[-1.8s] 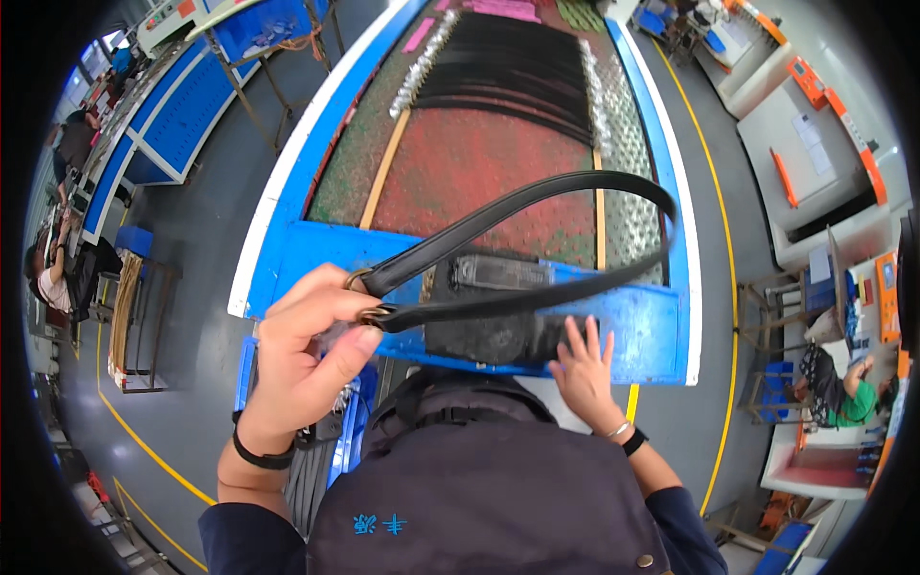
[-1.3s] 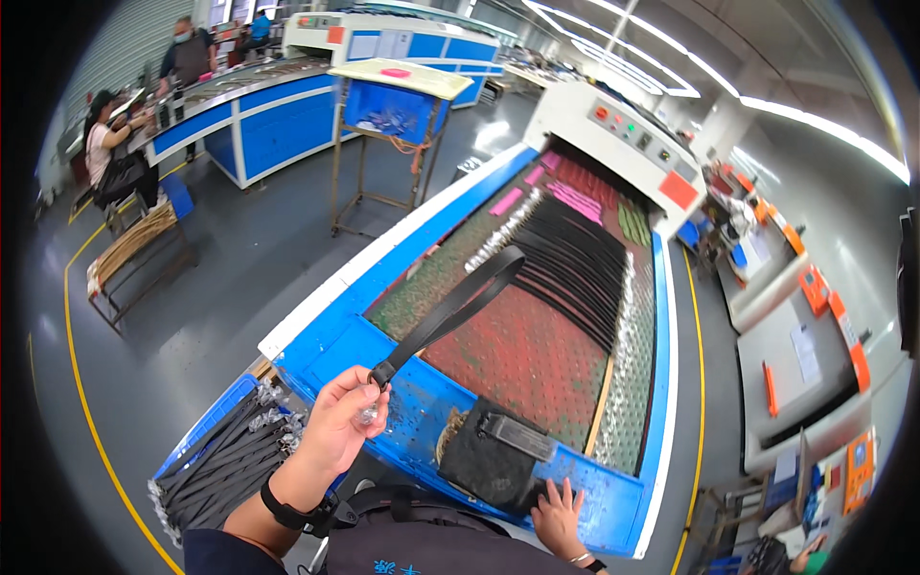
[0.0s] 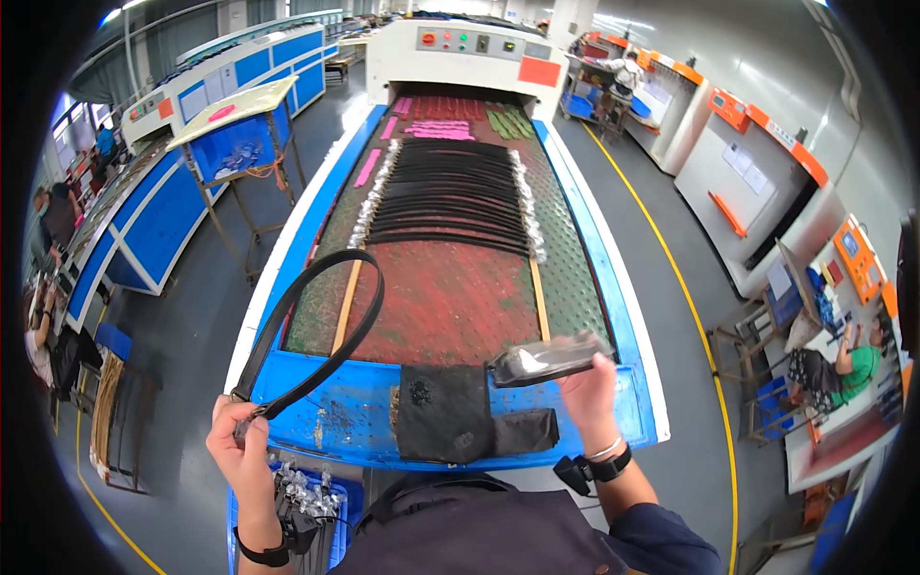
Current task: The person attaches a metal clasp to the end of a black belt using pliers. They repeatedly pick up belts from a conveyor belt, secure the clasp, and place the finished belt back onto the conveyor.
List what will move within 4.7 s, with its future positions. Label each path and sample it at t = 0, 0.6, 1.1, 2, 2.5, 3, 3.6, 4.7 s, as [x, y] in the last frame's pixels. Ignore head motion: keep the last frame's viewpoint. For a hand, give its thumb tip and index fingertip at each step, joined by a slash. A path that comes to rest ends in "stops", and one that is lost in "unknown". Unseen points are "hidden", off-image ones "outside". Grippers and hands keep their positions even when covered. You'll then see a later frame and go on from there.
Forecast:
black leather strap with metal clasps: [362, 256] [516, 331] [492, 343] [501, 323] [508, 325] [467, 309] [389, 328] [412, 324]
clear plastic edge-paint applicator box: [548, 359] [562, 412] [533, 419] [561, 417] [551, 422] [629, 354] [550, 375] [541, 347]
left hand: [261, 420]/[260, 416] [402, 444]/[406, 436] [400, 463]/[408, 453] [392, 465]/[404, 453] [392, 467]/[401, 455] [339, 427]/[336, 419] [324, 466]/[321, 460] [306, 435]/[303, 440]
right hand: [599, 355]/[578, 332] [629, 415]/[630, 330] [599, 423]/[602, 328] [632, 414]/[628, 328] [614, 421]/[616, 331] [682, 369]/[669, 321] [600, 360]/[573, 322] [581, 354]/[576, 330]

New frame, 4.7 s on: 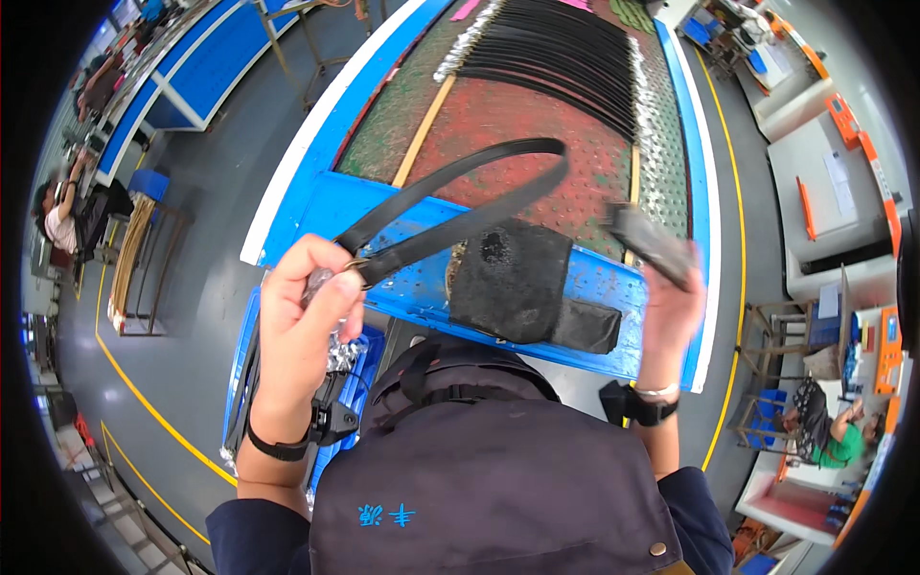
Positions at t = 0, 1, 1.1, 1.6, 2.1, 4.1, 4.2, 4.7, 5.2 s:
black leather strap with metal clasps: [558, 148] [637, 54] [660, 57] [667, 54] [621, 105] [685, 193] [702, 212] [695, 217] [700, 219]
clear plastic edge-paint applicator box: [651, 243] [554, 250] stops
left hand: [353, 274]/[347, 281] [486, 333]/[496, 321] [495, 342]/[512, 330] [490, 349]/[513, 344] [477, 313]/[478, 305] [484, 344]/[498, 339] [492, 353]/[508, 348] [499, 360]/[516, 356] [488, 362]/[499, 355]
right hand: [694, 270]/[691, 241] [584, 391]/[580, 349] [553, 416]/[555, 367] [548, 426]/[546, 366] [634, 340]/[632, 295] [654, 381]/[636, 341] [634, 412]/[607, 341] [608, 429]/[578, 349] [636, 390]/[618, 319]

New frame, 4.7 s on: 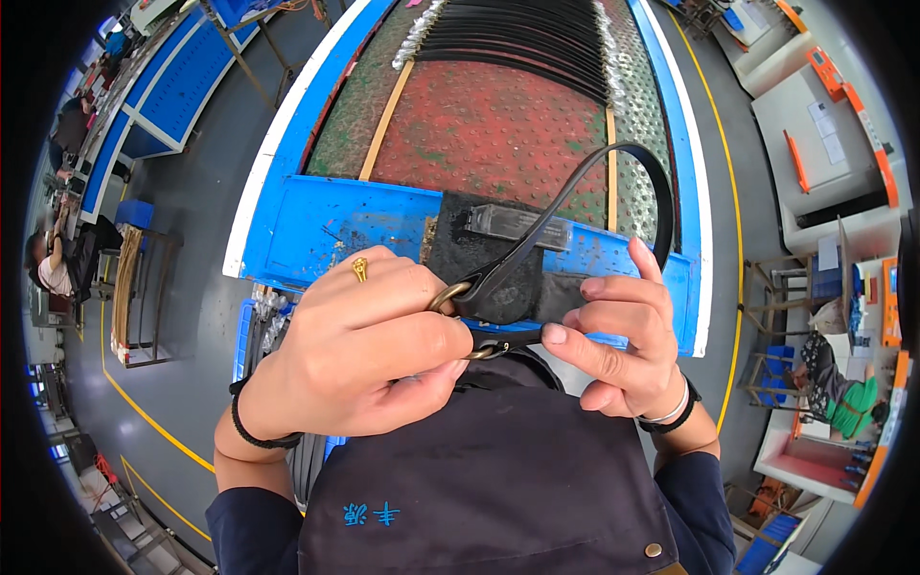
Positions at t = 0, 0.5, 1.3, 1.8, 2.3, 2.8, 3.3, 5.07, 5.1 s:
black leather strap with metal clasps: [655, 170] [663, 172] [689, 143] [602, 147] [658, 248] [665, 284] [543, 338] [580, 410] [580, 410]
clear plastic edge-paint applicator box: [519, 226] [519, 226] [519, 226] [519, 226] [519, 226] [519, 226] [519, 226] [618, 328] [618, 328]
left hand: [448, 353]/[458, 349] [437, 355]/[442, 348] [423, 348]/[432, 347] [383, 263]/[386, 274] [408, 271]/[438, 289] [430, 333]/[437, 312] [402, 337]/[408, 329] [404, 377]/[407, 373] [405, 378]/[406, 374]
right hand: [577, 420]/[539, 332] [608, 373]/[584, 295] [572, 321]/[575, 311] [587, 301]/[595, 271] [542, 293]/[541, 267] [538, 324]/[539, 292] [545, 350]/[530, 290] [729, 355]/[730, 217] [728, 355]/[729, 217]

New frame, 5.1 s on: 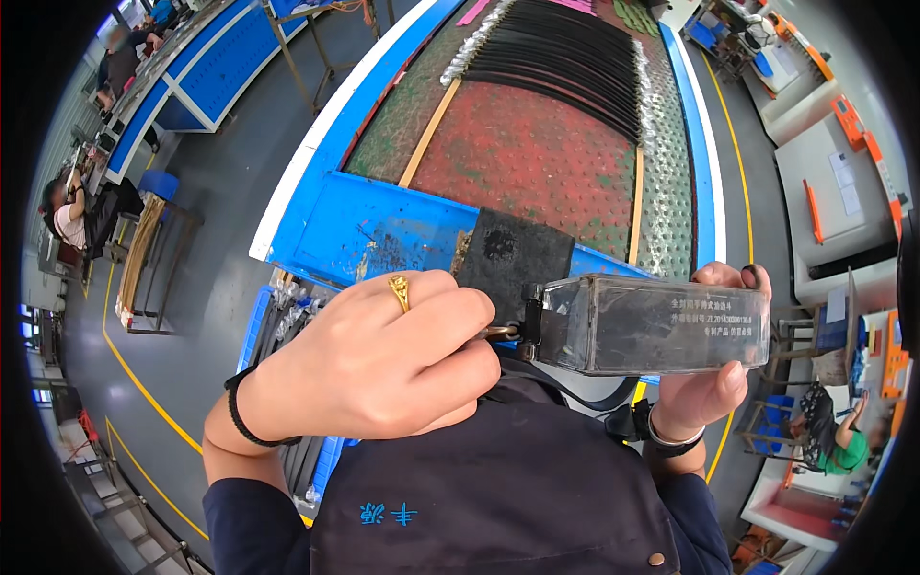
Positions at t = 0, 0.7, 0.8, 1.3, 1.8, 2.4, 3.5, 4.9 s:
black leather strap with metal clasps: [607, 404] [611, 406] [614, 398] [615, 405] [615, 401] [652, 303] [648, 226] [605, 281]
clear plastic edge-paint applicator box: [650, 326] [648, 337] [660, 337] [653, 335] [667, 330] [730, 231] [550, 244] [550, 244]
left hand: [450, 365]/[456, 358] [441, 361]/[452, 353] [437, 359]/[448, 352] [464, 365]/[460, 356] [458, 364]/[453, 355] [381, 321]/[383, 303] [421, 292]/[442, 274] [488, 324]/[496, 324]
right hand: [735, 365]/[741, 252] [721, 384]/[750, 266] [730, 385]/[758, 272] [746, 360]/[741, 245] [752, 356]/[751, 247] [779, 282]/[776, 234] [641, 358]/[632, 345] [608, 397]/[568, 310]

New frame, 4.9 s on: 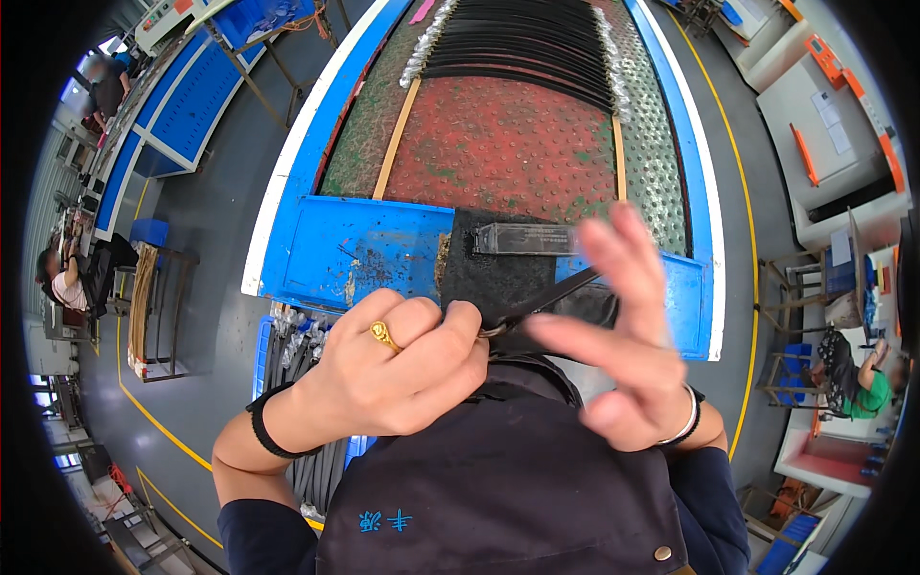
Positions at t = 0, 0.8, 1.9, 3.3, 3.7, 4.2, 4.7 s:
black leather strap with metal clasps: [578, 282] [642, 378] [632, 381] [635, 465] [652, 401] [700, 210] [569, 116]
left hand: [460, 343]/[465, 344] [382, 352]/[402, 336] [401, 384]/[425, 374] [425, 399]/[454, 392] [401, 398]/[425, 389] [388, 327]/[390, 301] [328, 314]/[323, 300]
right hand: [583, 416]/[538, 322] [678, 287]/[654, 260] [596, 331]/[596, 317] [602, 428]/[552, 368] [637, 288]/[632, 262] [578, 342]/[585, 330] [585, 332]/[588, 317]

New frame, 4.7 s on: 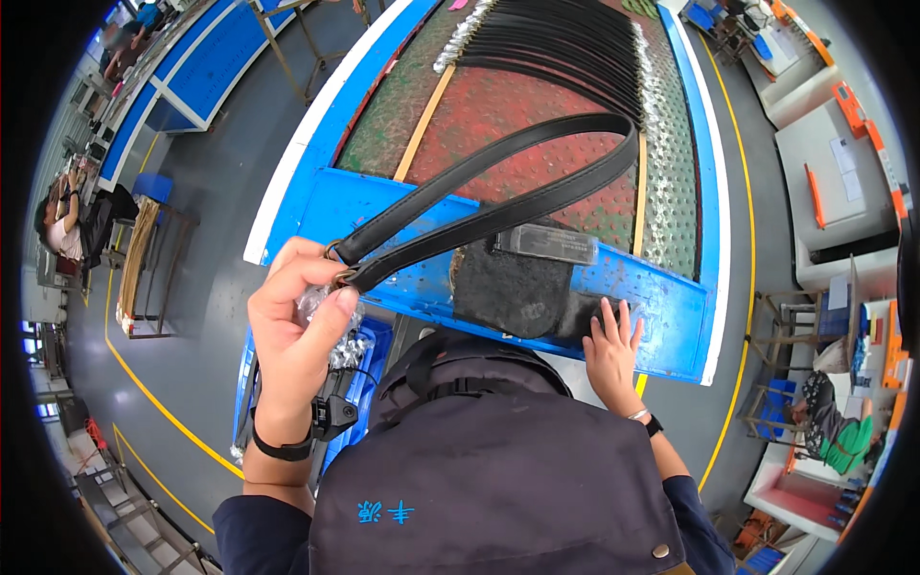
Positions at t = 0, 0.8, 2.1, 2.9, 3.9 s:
black leather strap with metal clasps: [630, 129] [578, 95] [639, 250] [638, 249] [670, 235]
clear plastic edge-paint applicator box: [546, 244] [565, 257] [641, 345] [642, 338] [658, 333]
left hand: [351, 295]/[347, 279] [322, 291]/[311, 273] [461, 344]/[477, 327] [459, 339]/[475, 323] [453, 350]/[489, 333]
right hand: [590, 340]/[594, 326] [585, 285]/[606, 248] [730, 370]/[751, 246] [724, 380]/[754, 256] [738, 357]/[743, 244]

